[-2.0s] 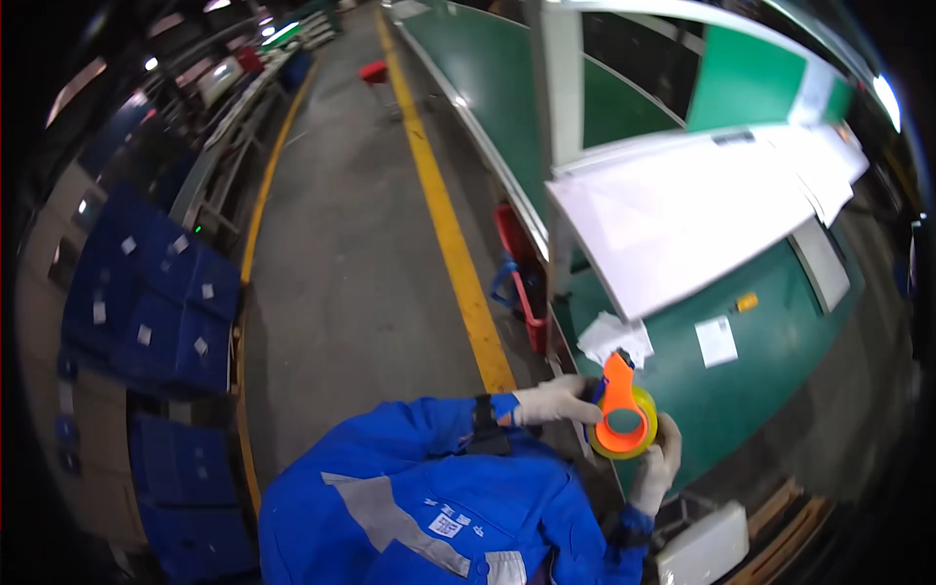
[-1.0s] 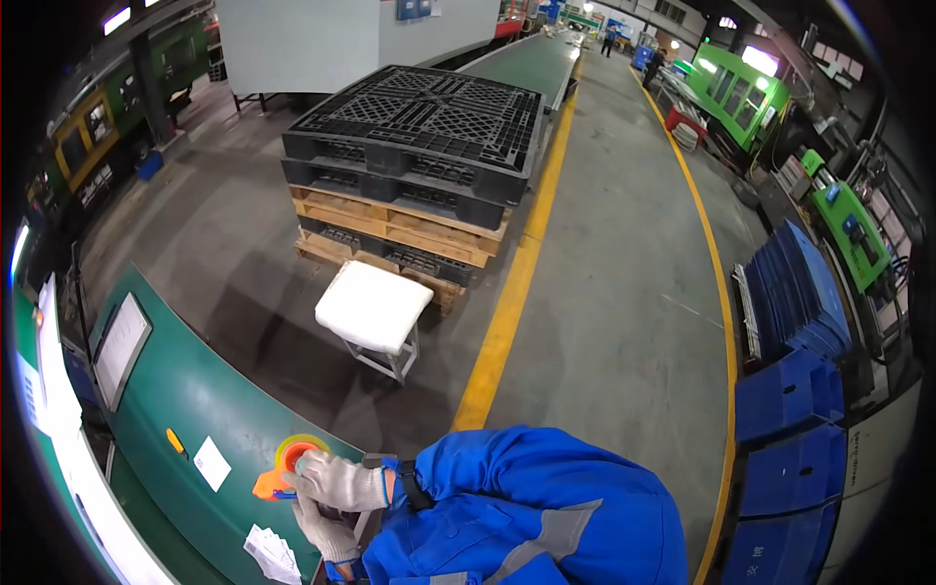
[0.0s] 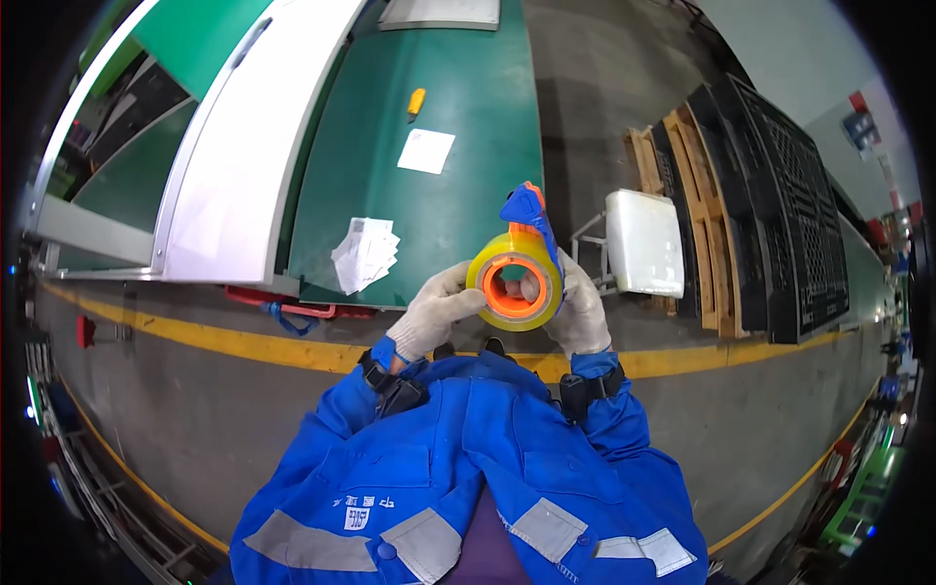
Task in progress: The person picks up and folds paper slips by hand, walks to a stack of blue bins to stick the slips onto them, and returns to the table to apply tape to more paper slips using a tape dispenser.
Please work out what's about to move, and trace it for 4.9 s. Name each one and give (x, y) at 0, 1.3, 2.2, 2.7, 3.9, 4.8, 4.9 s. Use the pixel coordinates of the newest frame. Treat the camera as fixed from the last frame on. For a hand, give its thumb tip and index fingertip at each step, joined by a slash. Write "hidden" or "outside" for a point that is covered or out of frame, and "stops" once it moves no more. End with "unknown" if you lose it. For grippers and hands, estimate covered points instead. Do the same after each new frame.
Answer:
orange and blue tape dispenser: (519, 266) (387, 242) (548, 272) (553, 276) (563, 277) (559, 284) (570, 285)
white paper slip: hidden (353, 252) (523, 263) (530, 265) stops
left hand: (486, 293)/(496, 269) (366, 374)/(358, 361) (506, 276)/(510, 260) (516, 266)/(509, 259) (514, 262)/(512, 258) (524, 270)/(505, 259) (525, 271)/(506, 261)
right hand: (574, 285)/(528, 241) (389, 248)/(390, 225) (563, 297)/(561, 259) (579, 300)/(562, 262) (584, 298)/(567, 261) (584, 310)/(568, 273) (592, 311)/(576, 274)

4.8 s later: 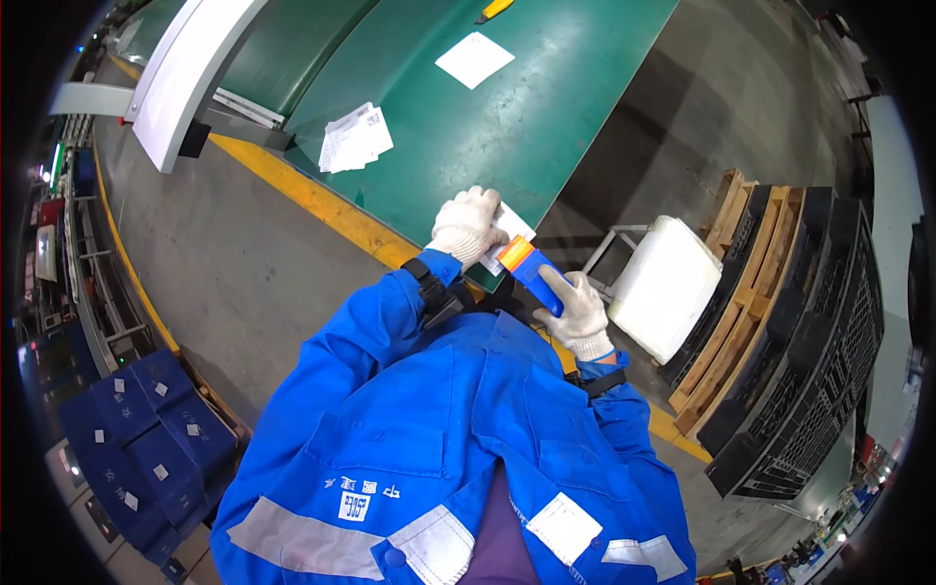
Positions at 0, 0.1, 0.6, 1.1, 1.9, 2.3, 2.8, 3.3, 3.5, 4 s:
orange and blue tape dispenser: (532, 273) (543, 282) (562, 298) (567, 294) (427, 169) (362, 141) (401, 168) (526, 221) (540, 222) (552, 233)
white paper slip: (506, 237) (508, 238) (509, 241) (500, 235) (483, 243) stops
white paper slip: hidden hidden hidden hidden hidden (337, 144) (360, 174) (484, 215) (496, 216) (510, 219)
left hand: (504, 237)/(492, 214) (504, 239)/(492, 217) (505, 239)/(493, 216) (499, 224)/(487, 204) (366, 257)/(368, 247) (342, 293)/(345, 286) (341, 284)/(346, 279) (378, 261)/(383, 248) (435, 242)/(440, 225) (496, 213)/(498, 205)
right hand: (541, 316)/(548, 269) (548, 322)/(556, 275) (564, 337)/(571, 296) (570, 309)/(575, 281) (444, 211)/(446, 147) (357, 168)/(367, 125) (397, 196)/(414, 144) (546, 259)/(545, 206) (561, 256)/(546, 205) (575, 275)/(560, 224)

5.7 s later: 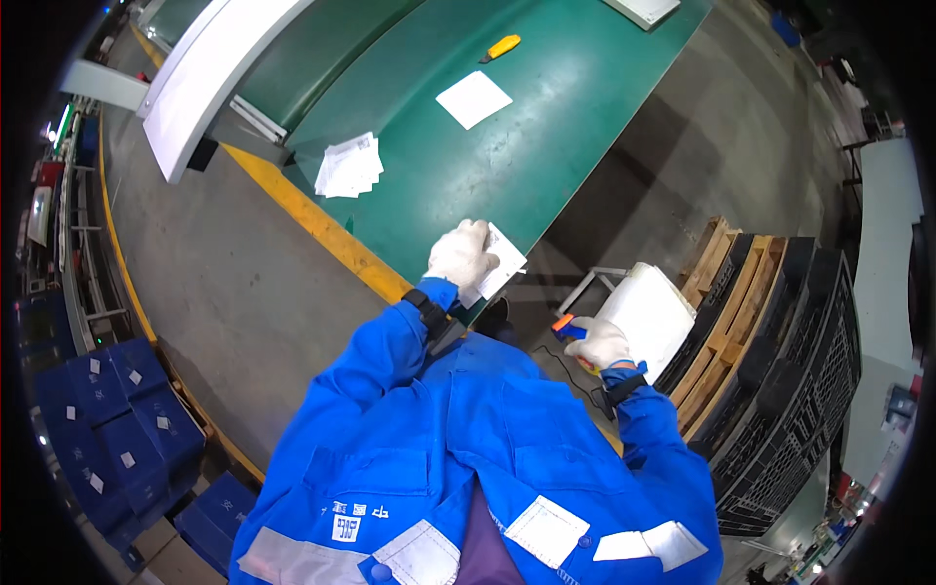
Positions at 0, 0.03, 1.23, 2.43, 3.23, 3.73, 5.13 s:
orange and blue tape dispenser: (572, 331) (576, 333) (421, 255) (357, 176) (475, 227) (534, 256) (557, 284)
white paper slip: (499, 260) (499, 262) (479, 265) stops
white paper slip: hidden hidden hidden (319, 177) (423, 225) (494, 246) (519, 242)
left hand: (493, 257)/(482, 243) (491, 259)/(482, 245) (384, 292)/(409, 256) (326, 302)/(338, 286) (352, 292)/(358, 272) (472, 259)/(477, 235) (511, 245)/(499, 225)
right hand: (574, 351)/(574, 317) (576, 351)/(577, 316) (414, 270)/(440, 207) (351, 189)/(364, 151) (484, 247)/(482, 201) (549, 285)/(541, 239) (562, 329)/(569, 283)

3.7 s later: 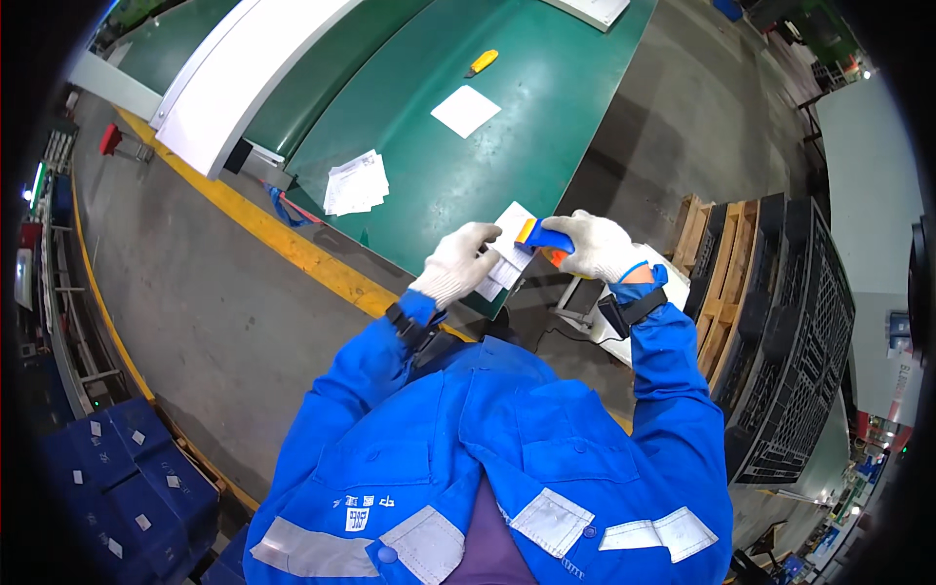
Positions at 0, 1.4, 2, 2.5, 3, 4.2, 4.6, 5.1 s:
orange and blue tape dispenser: (547, 240) (567, 267) (575, 298) (619, 228) (395, 180) (550, 225) (556, 235) (559, 241)
white paper slip: (513, 234) (532, 230) (531, 232) (511, 241) stops
white paper slip: hidden hidden hidden hidden hidden (501, 222) (518, 230) (536, 223)
left hand: (491, 251)/(490, 231) (519, 239)/(504, 222) (514, 237)/(504, 225) (407, 226)/(408, 219) (337, 351)/(339, 345) (358, 297)/(359, 287) (470, 235)/(471, 222) (517, 223)/(517, 215)
right hand: (565, 263)/(550, 225) (579, 307)/(577, 264) (575, 310)/(575, 288) (617, 262)/(630, 222) (391, 191)/(396, 148) (561, 246)/(555, 205) (577, 259)/(562, 221) (580, 273)/(564, 229)

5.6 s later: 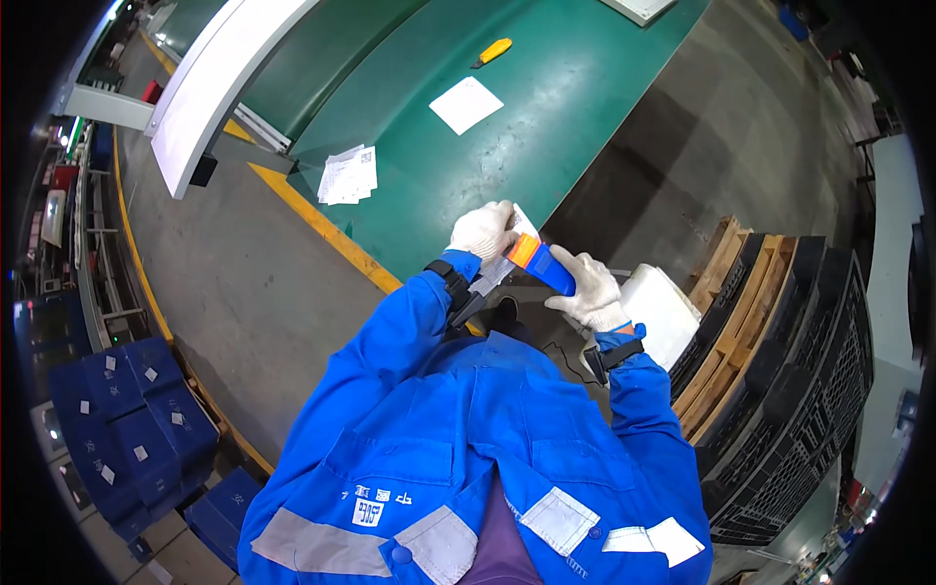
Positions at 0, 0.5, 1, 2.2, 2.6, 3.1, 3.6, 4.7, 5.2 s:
orange and blue tape dispenser: (543, 265) (574, 290) (593, 326) (358, 177) (392, 196) (540, 242) (548, 242) (583, 278) (604, 297)
white paper slip: (518, 233) (522, 236) (517, 239) hidden hidden (488, 242) stops
white paper slip: hidden hidden hidden (299, 194) (335, 205) (505, 240) (524, 229) stops
left hand: (515, 235)/(505, 223) (515, 239)/(503, 226) (511, 222)/(506, 213) (321, 334)/(326, 327) (328, 311)/(333, 303) (395, 270)/(401, 254) (508, 225)/(510, 214) (519, 229)/(509, 217) (512, 217)/(505, 212)
right hand: (555, 305)/(556, 251) (578, 325)/(583, 275) (587, 328)/(593, 308) (350, 191)/(359, 156) (387, 211)/(399, 164) (551, 272)/(552, 223) (565, 274)/(557, 227) (592, 310)/(591, 272) (600, 307)/(609, 285)

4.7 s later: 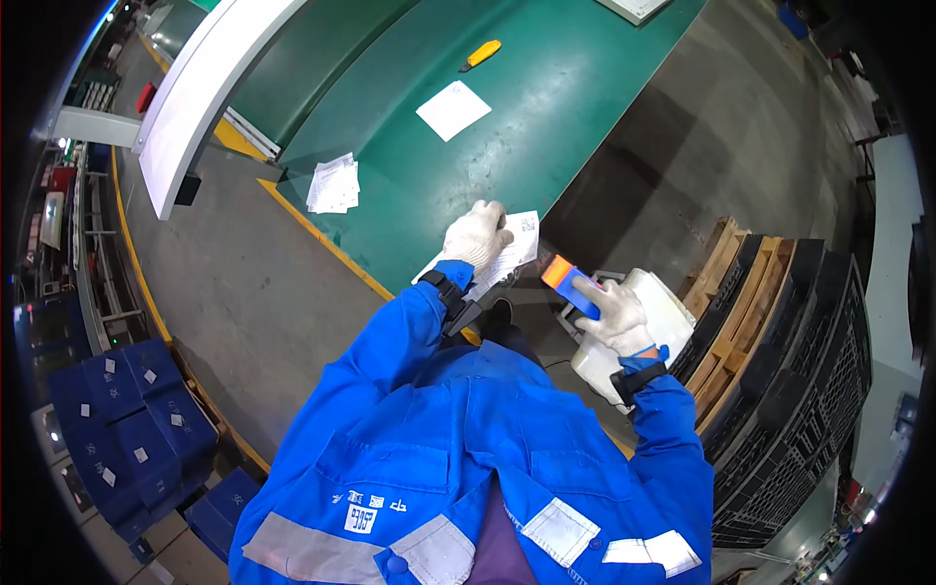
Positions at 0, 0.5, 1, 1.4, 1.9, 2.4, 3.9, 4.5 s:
orange and blue tape dispenser: (573, 287) (595, 305) (537, 229) (330, 185) (353, 187) (469, 222) (555, 255) (563, 267)
white paper slip: (518, 238) (517, 242) (493, 247) hidden hidden hidden hidden hidden
white paper slip: hidden hidden hidden hidden (323, 193) (421, 223) (522, 227) (523, 230)
left hand: (508, 237)/(498, 224) (500, 225)/(494, 219) (412, 264)/(415, 255) (336, 325)/(340, 316) (320, 327)/(324, 319) (343, 305)/(348, 293) (521, 232)/(512, 217) (523, 235)/(512, 218)
right hand: (582, 319)/(581, 281) (591, 315)/(601, 292) (540, 272)/(555, 216) (324, 203)/(337, 162) (340, 198)/(356, 159) (463, 244)/(478, 192) (571, 294)/(570, 236) (580, 295)/(580, 254)

